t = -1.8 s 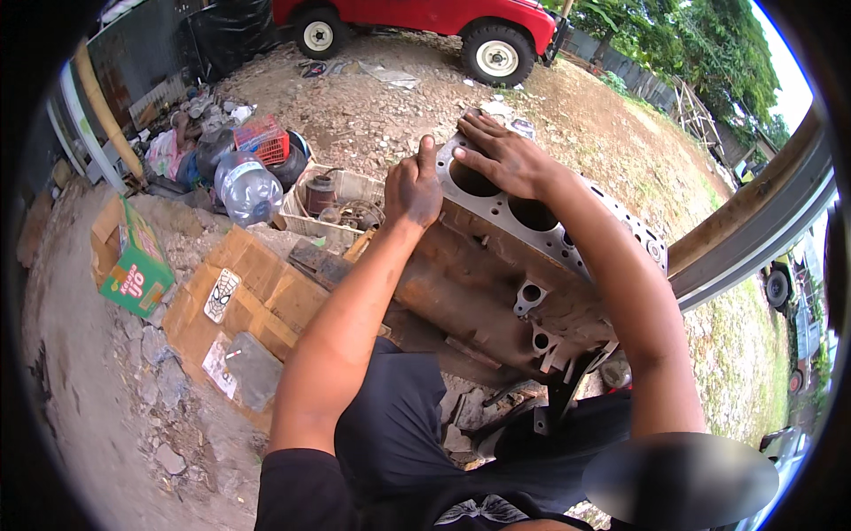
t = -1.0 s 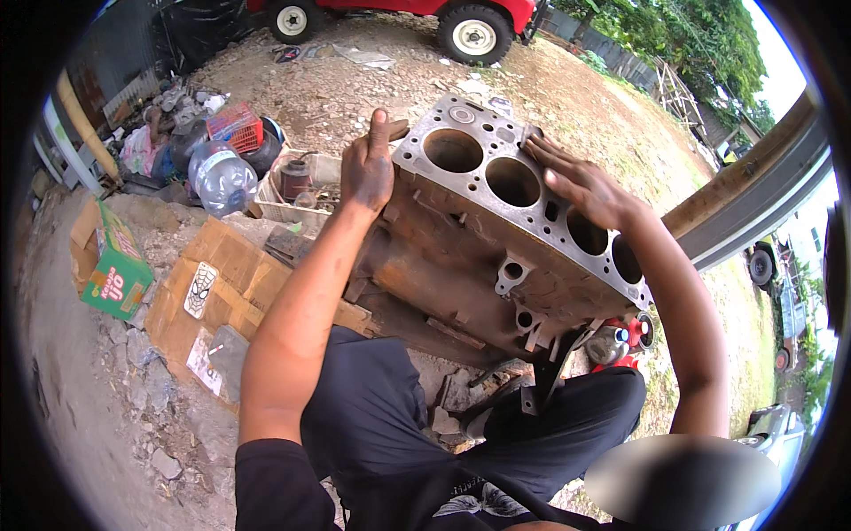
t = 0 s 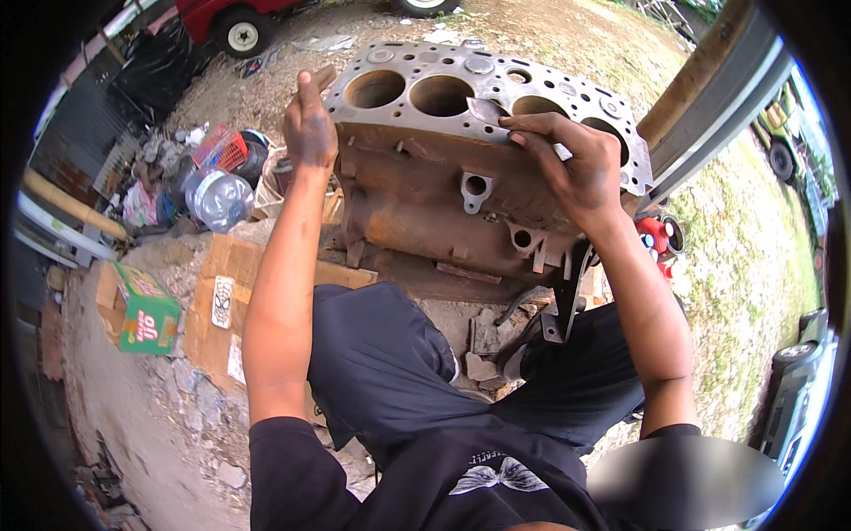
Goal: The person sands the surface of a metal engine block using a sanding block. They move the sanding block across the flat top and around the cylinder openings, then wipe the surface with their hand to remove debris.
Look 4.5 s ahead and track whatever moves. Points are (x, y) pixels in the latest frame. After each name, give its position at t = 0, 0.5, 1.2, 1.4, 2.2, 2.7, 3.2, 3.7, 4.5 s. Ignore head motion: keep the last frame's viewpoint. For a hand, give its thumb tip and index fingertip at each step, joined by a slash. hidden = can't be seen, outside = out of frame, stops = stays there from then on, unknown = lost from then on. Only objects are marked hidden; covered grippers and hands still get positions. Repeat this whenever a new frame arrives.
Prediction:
reddish folded sandpaper: (488, 113) (480, 221) (473, 226) (499, 201) (658, 180) (633, 185) (642, 168) (608, 223) (638, 199)
left hand: (302, 72)/(331, 71) (476, 224)/(451, 193) (457, 218)/(455, 206) (474, 198)/(477, 177) (593, 162)/(565, 161) (602, 162)/(576, 164) (613, 157)/(578, 157) (607, 152)/(571, 154) (593, 152)/(564, 166)
right hand: (526, 142)/(518, 127) (489, 227)/(487, 216) (481, 246)/(489, 209) (501, 250)/(517, 190) (646, 200)/(650, 169) (618, 216)/(627, 175) (631, 199)/(633, 166) (622, 220)/(618, 201) (633, 223)/(637, 200)

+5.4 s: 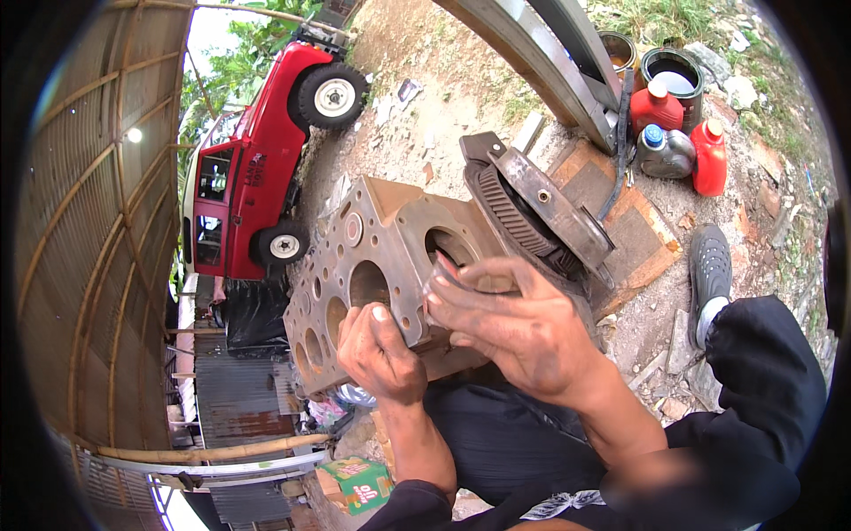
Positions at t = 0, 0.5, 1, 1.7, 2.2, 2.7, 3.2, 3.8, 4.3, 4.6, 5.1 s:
reddish folded sandpaper: (441, 279) (461, 270) (503, 247) (472, 262) (493, 283) (493, 282) (477, 263) (491, 283) (480, 276) (494, 290) (502, 294)
left hand: (374, 299)/(389, 320) (377, 304)/(389, 316) (383, 302)/(392, 317) (384, 298)/(396, 309) (378, 298)/(396, 314) (378, 297)/(394, 313) (380, 291)/(395, 303) (373, 301)/(390, 313) (372, 305)/(384, 308) (368, 302)/(374, 265) (378, 302)/(377, 260)
right hand: (458, 323)/(431, 287) (454, 317)/(440, 267) (488, 285)/(480, 249) (470, 311)/(453, 279) (481, 319)/(462, 289) (485, 314)/(467, 287) (475, 298)/(451, 270) (481, 312)/(456, 288) (481, 313)/(454, 284) (490, 321)/(464, 297) (498, 326)/(474, 307)

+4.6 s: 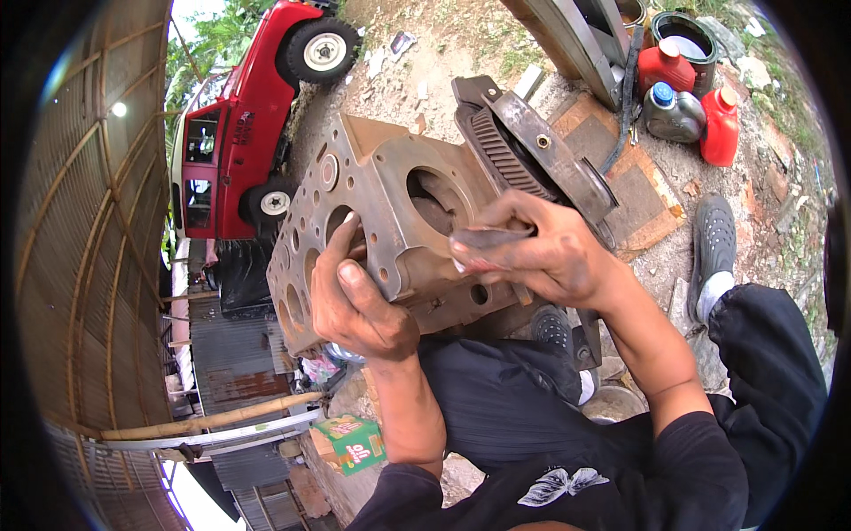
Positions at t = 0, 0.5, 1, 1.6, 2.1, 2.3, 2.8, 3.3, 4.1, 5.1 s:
reddish folded sandpaper: (485, 244) (494, 249) (490, 248) (559, 199) hidden hidden (595, 125) (574, 154) (451, 162) (444, 162)
left hand: (343, 258)/(351, 217) (353, 258)/(353, 210) (361, 256)/(361, 212) (393, 223)/(383, 194) (401, 188)/(407, 168) (395, 199)/(400, 175) (375, 226)/(380, 208) (353, 229)/(373, 255) (352, 225)/(377, 254) (346, 229)/(370, 264)
right hand: (481, 279)/(451, 251) (490, 284)/(462, 263) (482, 284)/(458, 254) (586, 176)/(537, 134) unknown

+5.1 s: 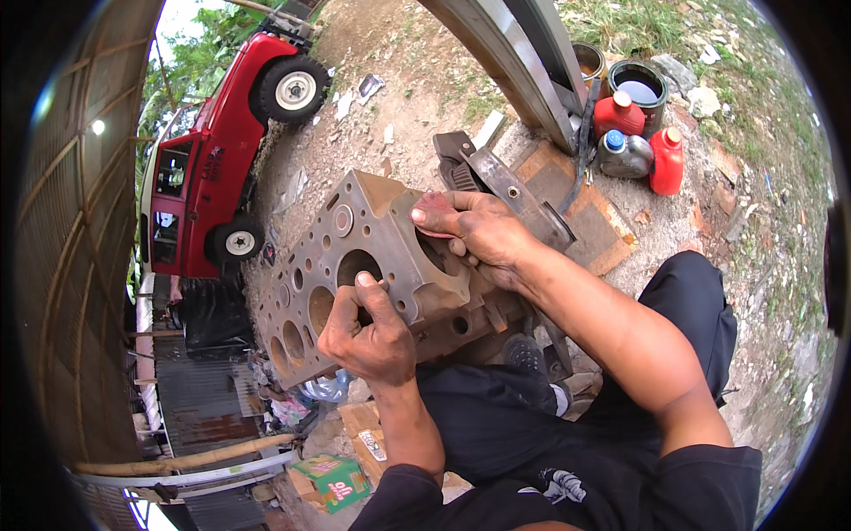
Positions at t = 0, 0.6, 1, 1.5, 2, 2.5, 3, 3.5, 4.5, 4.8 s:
reddish folded sandpaper: (436, 215) (457, 198) (463, 202) (438, 231) (440, 247) (434, 228) (446, 249) (451, 246) (429, 221) (438, 236)
left hand: (361, 271)/(376, 302) (363, 275)/(379, 297) (364, 268)/(378, 298) (368, 266)/(382, 300) (367, 271)/(380, 301) (368, 264)/(379, 297) (365, 269)/(380, 299) (369, 268)/(381, 295) (374, 272)/(383, 304) (378, 277)/(385, 302)
right hand: (411, 212)/(416, 216) (428, 221)/(440, 198) (440, 220)/(440, 205) (445, 257)/(414, 230) (448, 266)/(422, 250) (457, 259)/(420, 243) (465, 262)/(422, 238) (463, 267)/(431, 241) (436, 266)/(429, 239) (443, 269)/(416, 240)

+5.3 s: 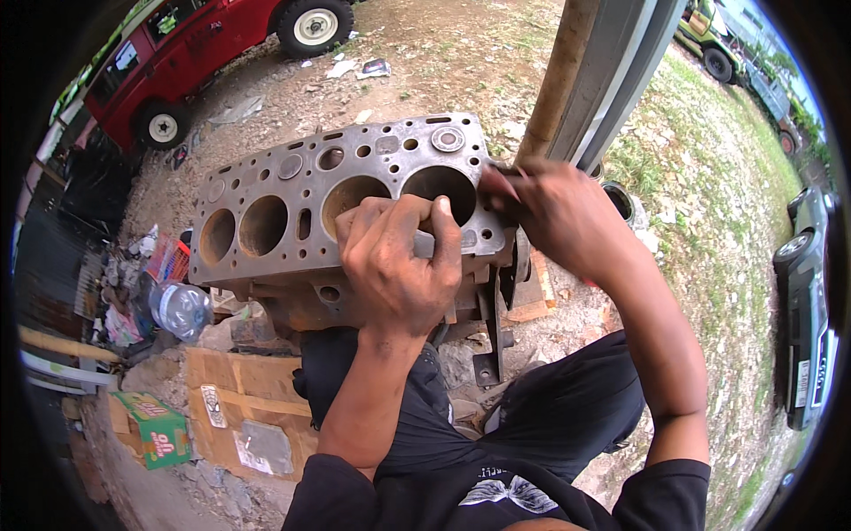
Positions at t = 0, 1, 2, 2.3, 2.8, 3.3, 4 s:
reddish folded sandpaper: (500, 181) (508, 120) (523, 137) (528, 145) (516, 188) (510, 212) (505, 182)
left hand: (436, 206)/(427, 224) (440, 191)/(439, 190) (454, 233)/(445, 218) (451, 235)/(438, 223) (447, 231)/(430, 230) (443, 224)/(432, 222) (433, 219)/(420, 221)
right hand: (503, 203)/(502, 202) (506, 132)/(527, 146) (521, 145)/(515, 143) (525, 150)/(512, 150) (509, 193)/(502, 179) (504, 212)/(499, 195) (500, 181)/(491, 171)

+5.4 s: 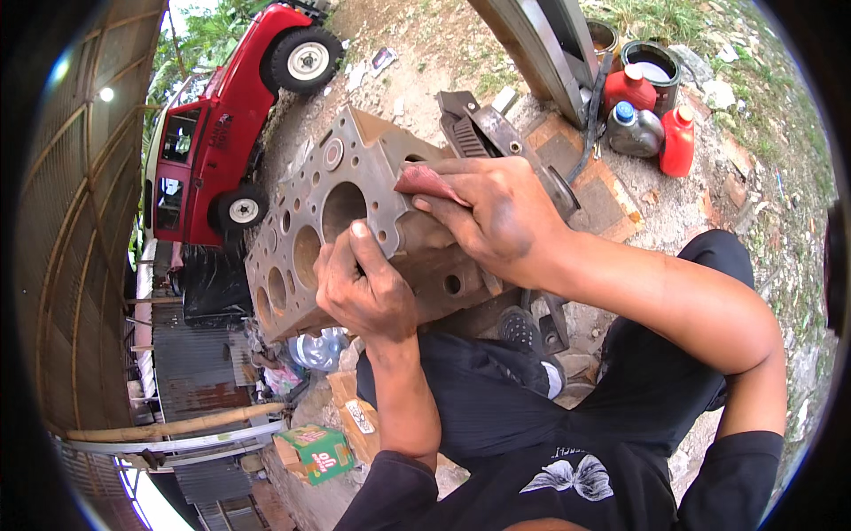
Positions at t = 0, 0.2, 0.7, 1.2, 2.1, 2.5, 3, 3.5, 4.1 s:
reddish folded sandpaper: (427, 183) (447, 226) (437, 219) (418, 194) (431, 209) (477, 206) (435, 179) (439, 190) (425, 160)
left hand: (354, 222)/(362, 230) (358, 224)/(365, 231) (361, 227)/(373, 234) (365, 221)/(377, 239) (369, 224)/(375, 235) (370, 228)/(376, 229) (367, 227)/(371, 232) (367, 235)/(375, 231) (368, 235)/(374, 232)
right hand: (425, 203)/(409, 179) (444, 239)/(425, 213) (436, 236)/(416, 213) (422, 221)/(401, 195) (436, 236)/(415, 211) (467, 234)/(444, 204) (431, 205)/(418, 178) (429, 203)/(421, 179) (418, 182)/(436, 183)

